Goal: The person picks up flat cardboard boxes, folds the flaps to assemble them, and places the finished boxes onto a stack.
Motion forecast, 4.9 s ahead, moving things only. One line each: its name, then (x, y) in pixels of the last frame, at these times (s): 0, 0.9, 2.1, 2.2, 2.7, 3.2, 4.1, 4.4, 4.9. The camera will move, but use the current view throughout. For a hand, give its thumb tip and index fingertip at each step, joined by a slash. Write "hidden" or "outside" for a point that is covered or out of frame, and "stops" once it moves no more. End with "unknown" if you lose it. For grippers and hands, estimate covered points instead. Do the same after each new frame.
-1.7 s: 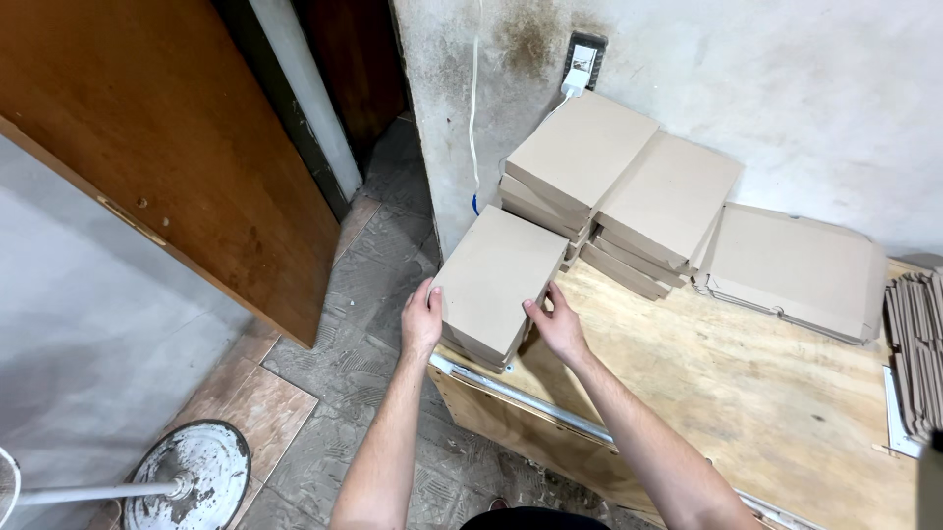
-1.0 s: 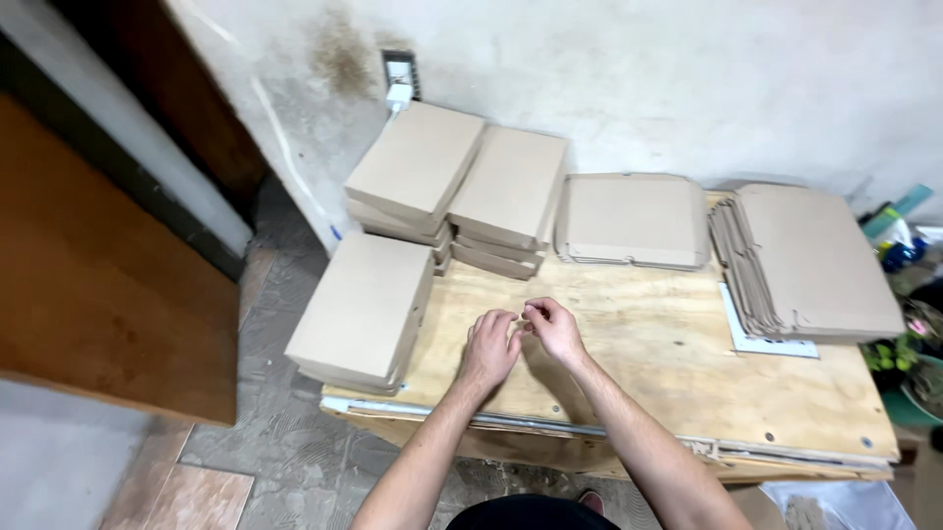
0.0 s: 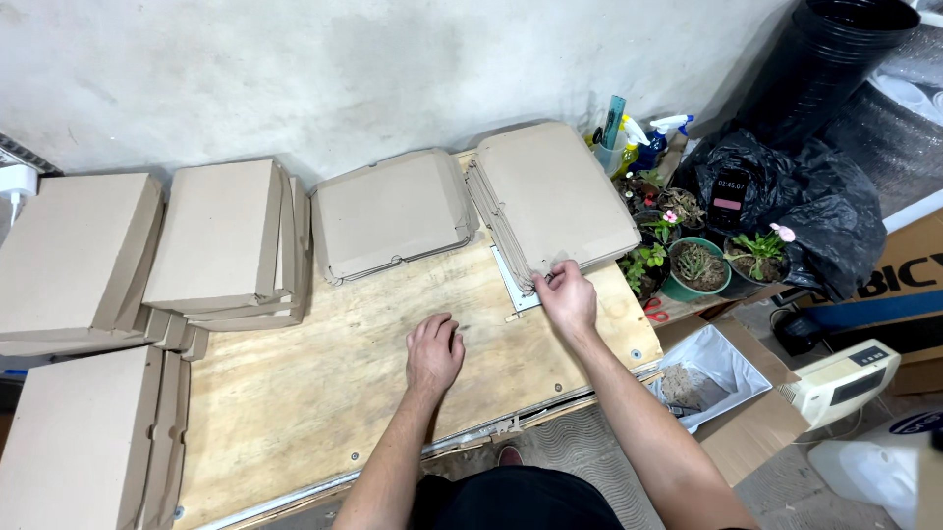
brown cardboard box blank with flaps: (557, 194) (558, 192) (550, 199) (551, 198) (541, 198) (536, 202) (539, 203) (539, 203) (529, 214)
left hand: (460, 335)/(458, 325) (458, 333)/(458, 324) (476, 307)/(476, 302) (493, 292)/(489, 286) (535, 249)/(501, 240) (514, 254)/(495, 250) (517, 250)/(495, 243) (508, 249)/(488, 244) (498, 262)/(475, 247)
right hand: (536, 278)/(552, 277) (532, 271)/(546, 268) (548, 265)/(554, 267) (574, 256)/(579, 256) (605, 244)/(624, 232) (608, 237)/(631, 226) (615, 238)/(630, 234) (610, 238)/(629, 228) (594, 235)/(604, 230)

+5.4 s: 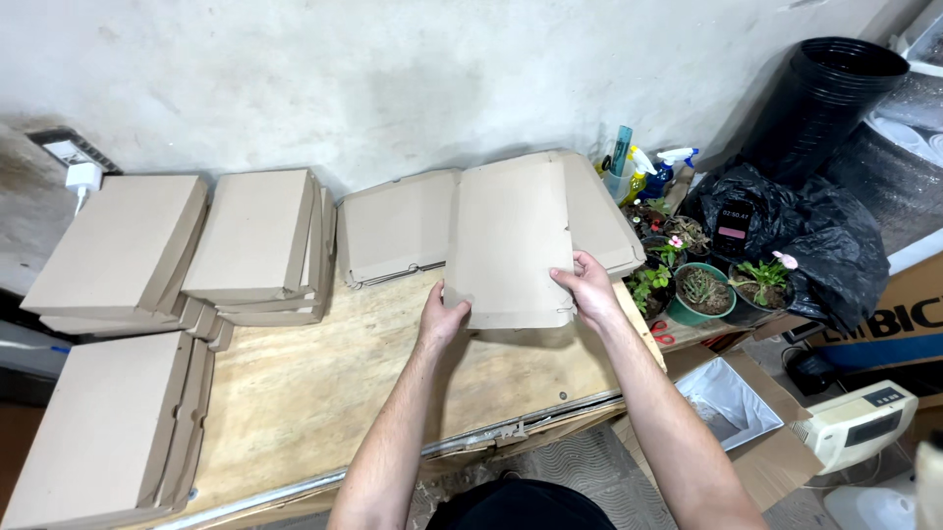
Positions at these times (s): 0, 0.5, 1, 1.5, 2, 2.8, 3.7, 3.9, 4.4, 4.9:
brown cardboard box blank with flaps: (510, 241) (413, 262) (422, 348) (423, 359) (423, 360) (420, 369) (427, 370) stops
left hand: (476, 300)/(450, 280) (356, 268)/(351, 264) (332, 343)/(330, 343) (353, 392)/(343, 380) (351, 394)/(347, 378) (355, 398)/(347, 382) (347, 370)/(334, 351) (351, 364)/(337, 345) stops
right hand: (547, 272)/(557, 256) (482, 309)/(476, 285) (469, 388)/(448, 385) (480, 368)/(494, 351) (482, 370)/(493, 352) (457, 372)/(470, 355) (369, 364)/(363, 330) (370, 364)/(362, 332) (369, 363)/(354, 337) (369, 363)/(358, 342)

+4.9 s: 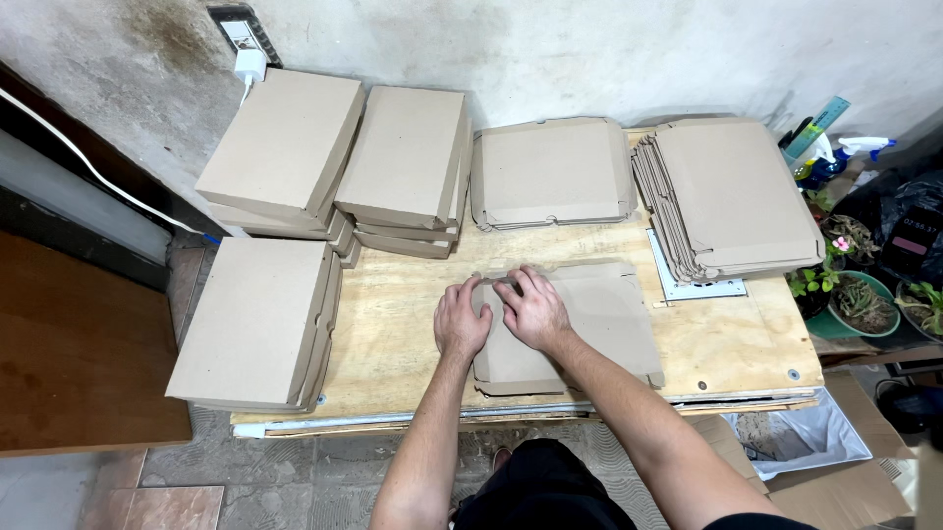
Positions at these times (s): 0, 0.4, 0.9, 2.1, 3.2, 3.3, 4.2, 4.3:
brown cardboard box blank with flaps: (566, 327) (565, 326) (565, 325) (559, 332) (570, 353) (565, 358) (555, 366) (555, 365)
brown cardboard box blank with flaps: hidden hidden hidden hidden (497, 354) (494, 357) (625, 342) (625, 342)
left hand: (488, 308)/(477, 279) (489, 308)/(481, 280) (495, 304)/(491, 277) (494, 304)/(477, 285) (485, 304)/(488, 298) stops
right hand: (504, 307)/(495, 284) (504, 306)/(495, 284) (503, 307)/(509, 290) (553, 293)/(550, 283) (508, 349)/(512, 343) (507, 360)/(508, 354) (506, 319)/(503, 294) (507, 317)/(504, 296)

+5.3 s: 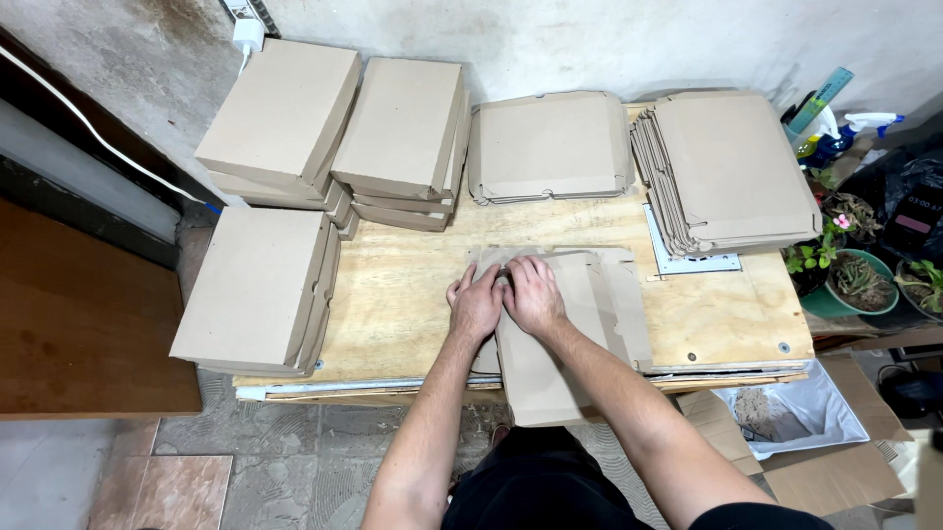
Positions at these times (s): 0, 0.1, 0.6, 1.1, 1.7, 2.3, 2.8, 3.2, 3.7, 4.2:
brown cardboard box blank with flaps: (554, 336) (553, 335) (551, 337) (569, 352) (602, 309) (582, 319) stops
right hand: (505, 286)/(507, 267) (505, 286)/(506, 266) (522, 283)/(522, 257) (549, 279)/(547, 273) (522, 291)/(523, 290) (517, 294)/(514, 269) (517, 295)/(515, 276) (517, 295)/(515, 273) (543, 286)/(544, 261) (552, 288)/(557, 281)

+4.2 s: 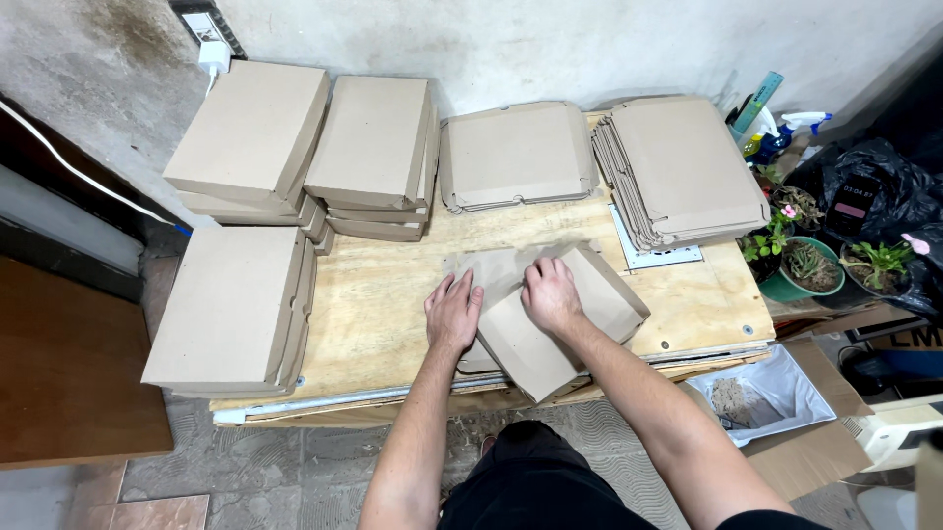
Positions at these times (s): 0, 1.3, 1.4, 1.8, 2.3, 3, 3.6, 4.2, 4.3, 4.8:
brown cardboard box blank with flaps: (561, 319) (541, 344) (543, 345) (542, 344) (541, 344) (548, 296) (530, 261) (496, 168) stops
brown cardboard box blank with flaps: (494, 275) (494, 275) (494, 275) (494, 275) (494, 275) (494, 275) (494, 275) (529, 282) (532, 284) (547, 295)
left hand: (479, 286)/(470, 271) (476, 293)/(478, 278) (476, 292)/(478, 278) (480, 291)/(481, 279) (486, 295)/(475, 276) (499, 298)/(485, 287) (488, 297)/(485, 294) (469, 205)/(460, 209) (472, 215)/(456, 210) (500, 254)/(494, 246)
right hand: (528, 289)/(532, 282) (495, 303)/(492, 285) (495, 303)/(492, 285) (496, 301)/(495, 289) (497, 301)/(502, 295) (539, 223)/(542, 215) (593, 218)/(602, 208) (590, 284)/(596, 278) (594, 284)/(602, 273) (599, 247)/(601, 248)

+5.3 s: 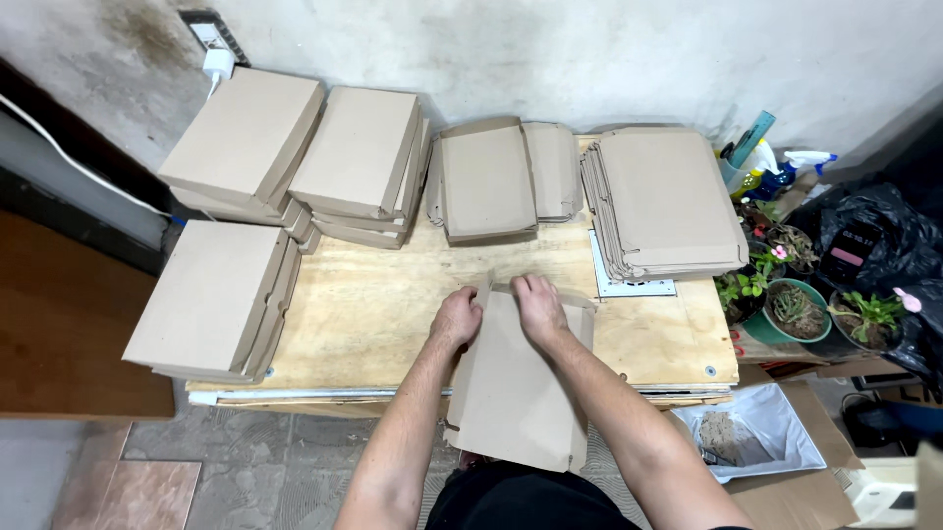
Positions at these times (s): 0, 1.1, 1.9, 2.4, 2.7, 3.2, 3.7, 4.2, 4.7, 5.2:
brown cardboard box blank with flaps: (520, 375) (498, 380) (513, 362) (532, 357) (522, 357) (524, 357) (521, 356) (522, 353) (509, 325) (515, 323)
left hand: (480, 305)/(475, 291) (463, 305)/(471, 290) (458, 298)/(458, 286) (464, 302)/(460, 296) (451, 299)/(458, 285) (462, 297)/(470, 291) (456, 296)/(465, 290) (453, 295)/(464, 294) (437, 294)/(446, 284) (445, 306)/(448, 300)
right hand: (517, 292)/(511, 288) (484, 307)/(482, 297) (554, 301)/(556, 290) (503, 299)/(501, 297) (475, 316)/(470, 304) (477, 317)/(473, 306) (476, 315)/(479, 313) (508, 296)/(502, 278) (551, 297)/(574, 281) (549, 300)/(587, 281)

